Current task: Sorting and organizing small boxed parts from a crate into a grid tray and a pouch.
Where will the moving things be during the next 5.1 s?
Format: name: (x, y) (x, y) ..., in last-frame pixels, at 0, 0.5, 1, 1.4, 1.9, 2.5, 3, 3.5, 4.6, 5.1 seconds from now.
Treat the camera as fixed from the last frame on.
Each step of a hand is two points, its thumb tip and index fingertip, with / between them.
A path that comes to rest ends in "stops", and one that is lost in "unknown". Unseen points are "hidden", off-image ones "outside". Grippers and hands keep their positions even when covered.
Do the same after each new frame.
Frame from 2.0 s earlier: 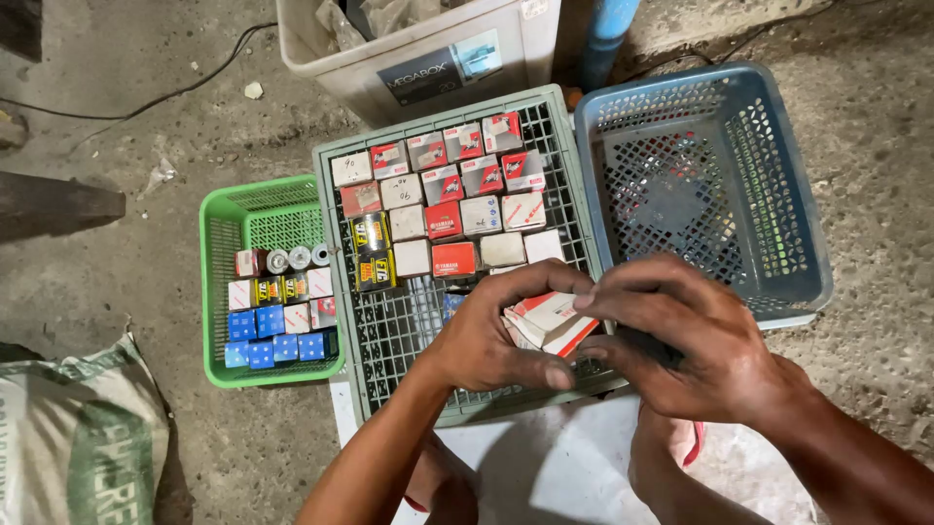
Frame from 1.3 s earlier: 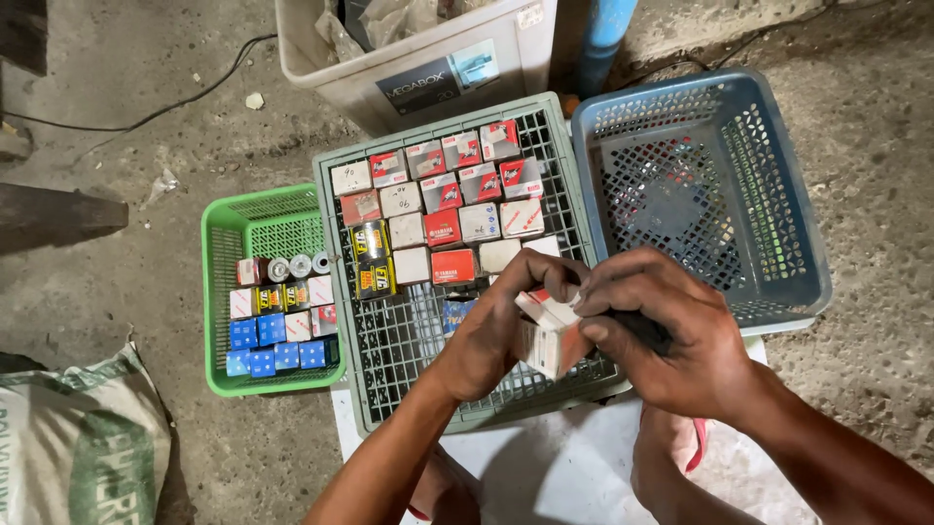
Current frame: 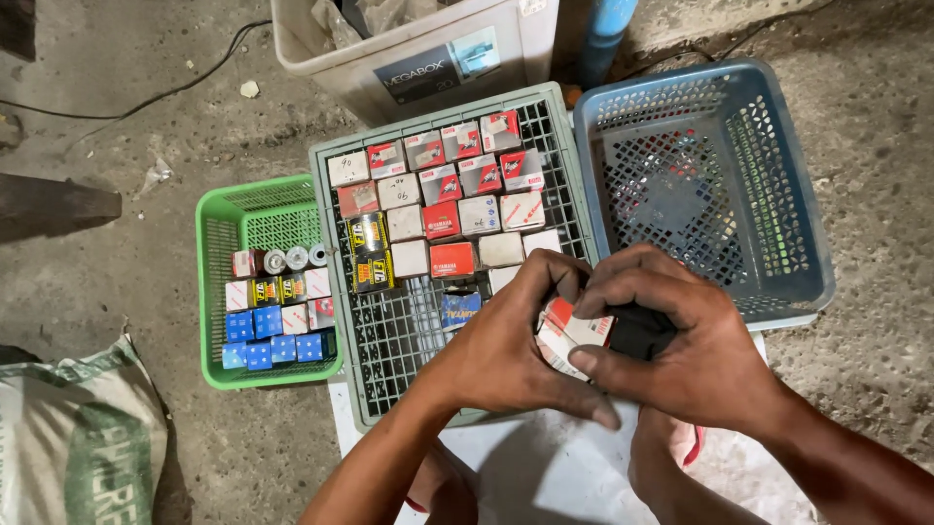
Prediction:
small red and white cardboard box: (574, 337) (580, 334) (580, 331) (580, 330) (570, 329) (547, 320) (549, 331) (537, 346) (560, 304) (506, 332)
black cleaning rag: (638, 332) (647, 318) (638, 322) (634, 317) (631, 326) (595, 346) (586, 348) (651, 342) (660, 341) (638, 353)
left hand: (600, 424)/(565, 304) (613, 399)/(570, 292) (596, 385)/(573, 293) (598, 384)/(571, 292) (591, 374)/(567, 296) (561, 295)/(545, 300) (544, 272)/(565, 278) (515, 278)/(533, 280) (523, 309)/(523, 282) (531, 351)/(502, 307)
right hand: (588, 367)/(584, 318) (604, 332)/(596, 308) (591, 342)/(587, 312) (590, 332)/(591, 309) (591, 337)/(579, 322) (556, 353)/(563, 299) (539, 348)/(545, 297) (542, 359)/(536, 315) (542, 326)/(552, 283) (547, 361)/(522, 314)

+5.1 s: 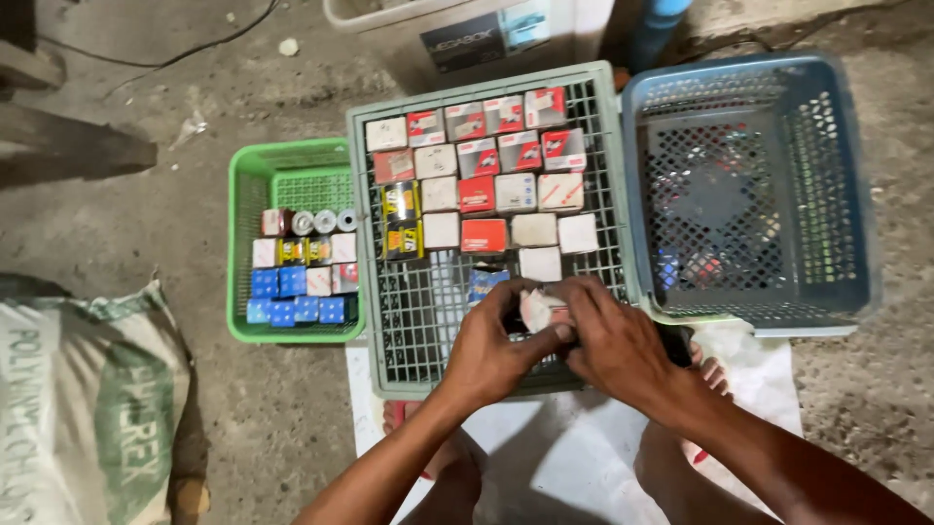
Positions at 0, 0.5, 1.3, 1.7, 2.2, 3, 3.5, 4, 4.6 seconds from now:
small red and white cardboard box: (544, 311) (422, 288) (457, 279) stops
black cleaning rag: (673, 344) (672, 370) (671, 405) (749, 383) (921, 360) outside outside (744, 241) (658, 186)
blue perforated plastic basket: (741, 193) (741, 193) (741, 193) (761, 203) (856, 138) (865, 39) (832, 98) (744, 201) (893, 347)
left hand: (566, 333)/(537, 287) (420, 287)/(415, 278) (416, 267)/(391, 256) (449, 250)/(438, 234) (432, 254)/(434, 217) (480, 394)/(392, 301) (473, 268)/(457, 244) (511, 314)/(462, 274) (593, 399)/(615, 350)
right hand: (575, 345)/(555, 296) (529, 346)/(526, 298) (666, 335)/(645, 344) (783, 329)/(758, 342) outside outside outside (855, 201)/(843, 83) (669, 119)/(687, 142)

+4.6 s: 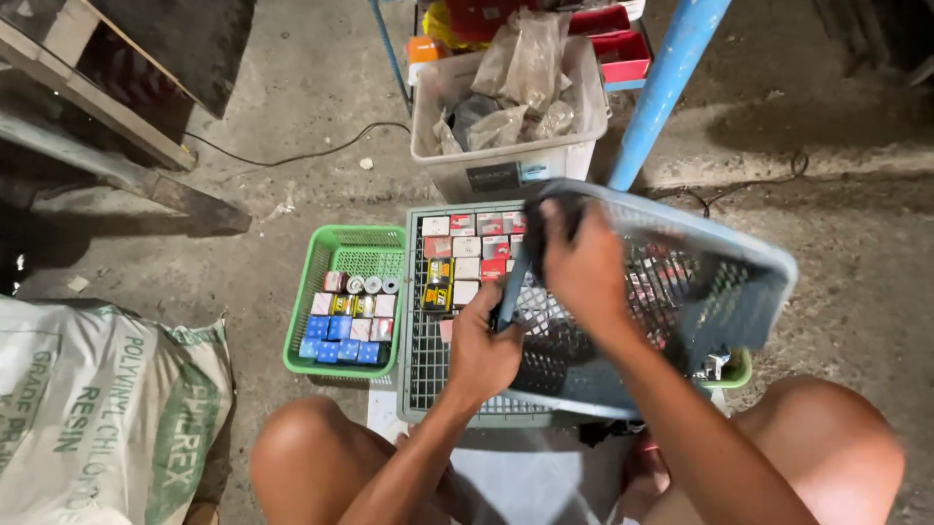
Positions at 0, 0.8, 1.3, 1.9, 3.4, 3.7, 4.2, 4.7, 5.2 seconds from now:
black cleaning rag: (549, 230) (574, 228) (576, 221) (595, 205) (551, 257) (616, 222) (628, 204) (651, 192) (662, 203)
blue perforated plastic basket: (635, 299) (570, 303) (609, 310) (603, 295) (586, 333) (538, 320) (533, 305) (510, 287) (529, 304)
left hand: (519, 321)/(528, 294) (482, 335)/(494, 330) (497, 330)/(513, 313) (487, 321)/(508, 293) (461, 299)/(480, 264) (422, 297)/(441, 260) (406, 288)/(420, 253) (380, 281)/(383, 240) (391, 295)/(401, 262)
right hand: (546, 203)/(564, 218) (584, 219)/(570, 181) (588, 226)/(572, 177) (602, 227)/(615, 172) (565, 269)/(564, 231) (632, 243)/(629, 204) (644, 214)/(638, 182) (661, 214)/(661, 173) (665, 207)/(673, 188)

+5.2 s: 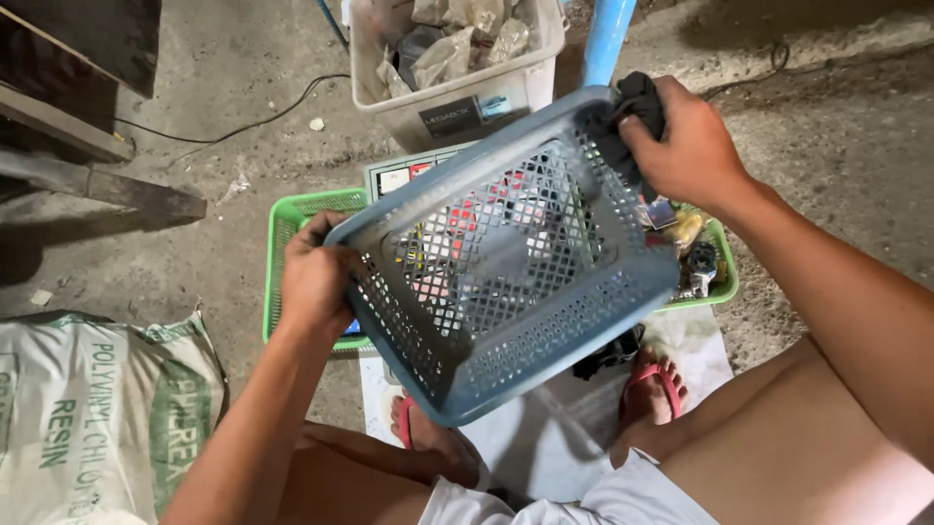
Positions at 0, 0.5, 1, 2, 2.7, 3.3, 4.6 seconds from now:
black cleaning rag: (630, 122) (628, 135) (611, 125) (535, 144) (485, 194) (465, 262) (462, 270)
blue perforated plastic basket: (499, 255) (478, 228) (484, 194) (558, 192) (559, 187) (563, 200) (562, 183)
left hand: (349, 266)/(352, 229) (324, 258)/(319, 210) (344, 223)/(335, 196) (426, 253)/(415, 182) (437, 256)/(431, 188) (423, 217)/(418, 191) (398, 200)/(405, 177)
right hand: (633, 127)/(641, 103) (631, 136)/(620, 127) (601, 134)/(630, 85) (551, 178)/(552, 162) (494, 231)/(502, 217) (487, 288)/(488, 280) (467, 288)/(454, 268)

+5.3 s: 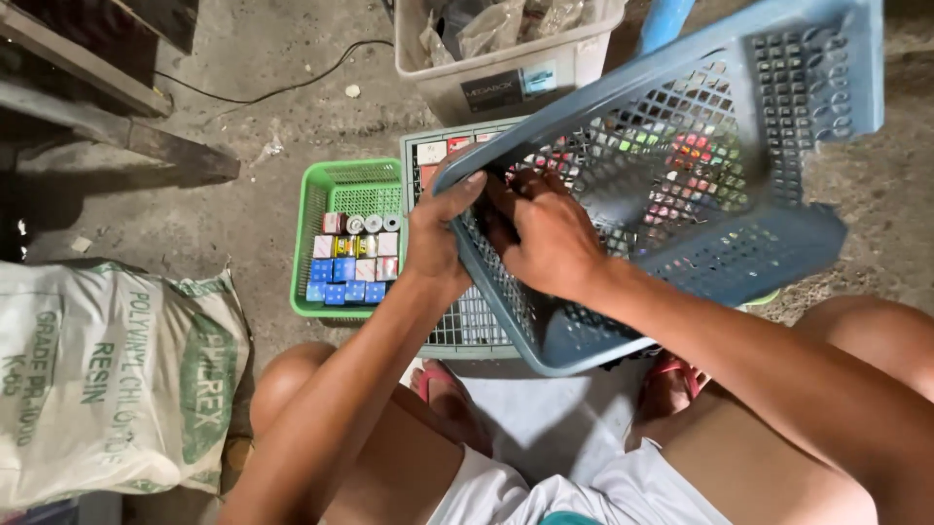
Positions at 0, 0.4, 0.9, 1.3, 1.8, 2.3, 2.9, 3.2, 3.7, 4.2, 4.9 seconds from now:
black cleaning rag: (496, 216) (502, 204) (484, 234) (491, 314) (505, 237) (500, 231) (521, 242) (513, 274) (492, 271) (503, 278) (483, 263)
blue perforated plastic basket: (642, 182) (655, 184) (646, 198) (574, 151) (600, 128) (612, 145) (607, 123) (634, 114) (606, 117) (586, 126) (615, 119)
left hand: (478, 180)/(477, 147) (474, 177)/(481, 143) (466, 187)/(469, 161) (400, 153)/(397, 112) (466, 174)/(441, 121) (479, 168)/(468, 123) (499, 219)/(430, 94) (520, 229)/(443, 103) (489, 229)/(422, 92) (486, 204)/(453, 154) (506, 180)/(456, 88)
right hand: (502, 246)/(504, 229) (507, 231)/(507, 215) (482, 247)/(484, 231) (499, 357)/(486, 289) (507, 251)/(503, 221) (514, 264)/(523, 250) (511, 263)/(492, 265) (513, 250)/(503, 245) (500, 278)/(501, 276) (499, 299)/(505, 279) (503, 295)/(501, 266)

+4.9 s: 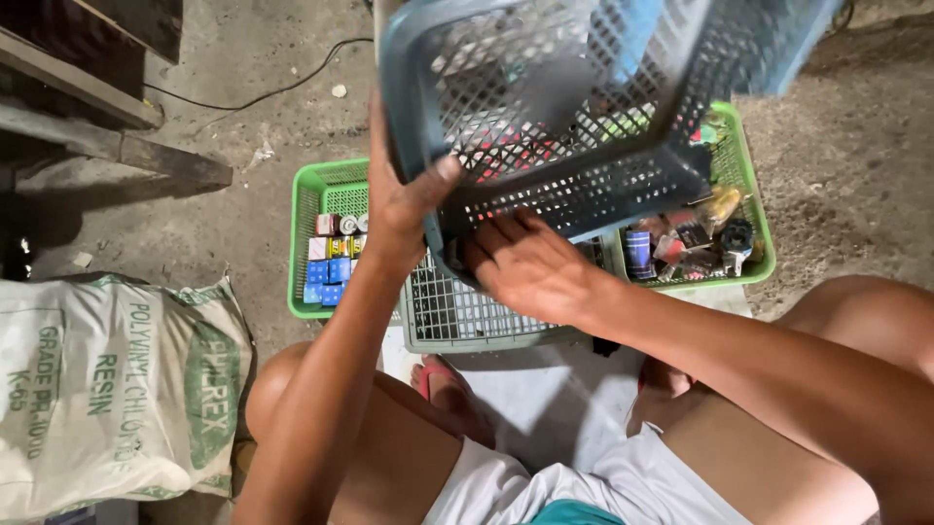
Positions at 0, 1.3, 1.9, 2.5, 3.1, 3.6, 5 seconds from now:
black cleaning rag: (463, 252) (521, 156) (485, 179) (489, 178) (476, 168) (509, 174) (484, 223)
blue perforated plastic basket: (572, 95) (606, 162) (604, 176) (604, 180) (601, 156) (618, 175) (562, 167)
left hand: (465, 165)/(409, 75) (463, 169)/(474, 106) (456, 171)/(474, 107) (458, 175)/(452, 95) (421, 162)/(424, 82) (472, 192)/(461, 99) (391, 163)/(400, 108)
right hand: (485, 283)/(480, 254) (498, 170)/(506, 143) (485, 185)/(483, 184) (477, 173)/(475, 167) (481, 177)/(477, 172) (486, 178)/(485, 180) (491, 258)/(493, 235)

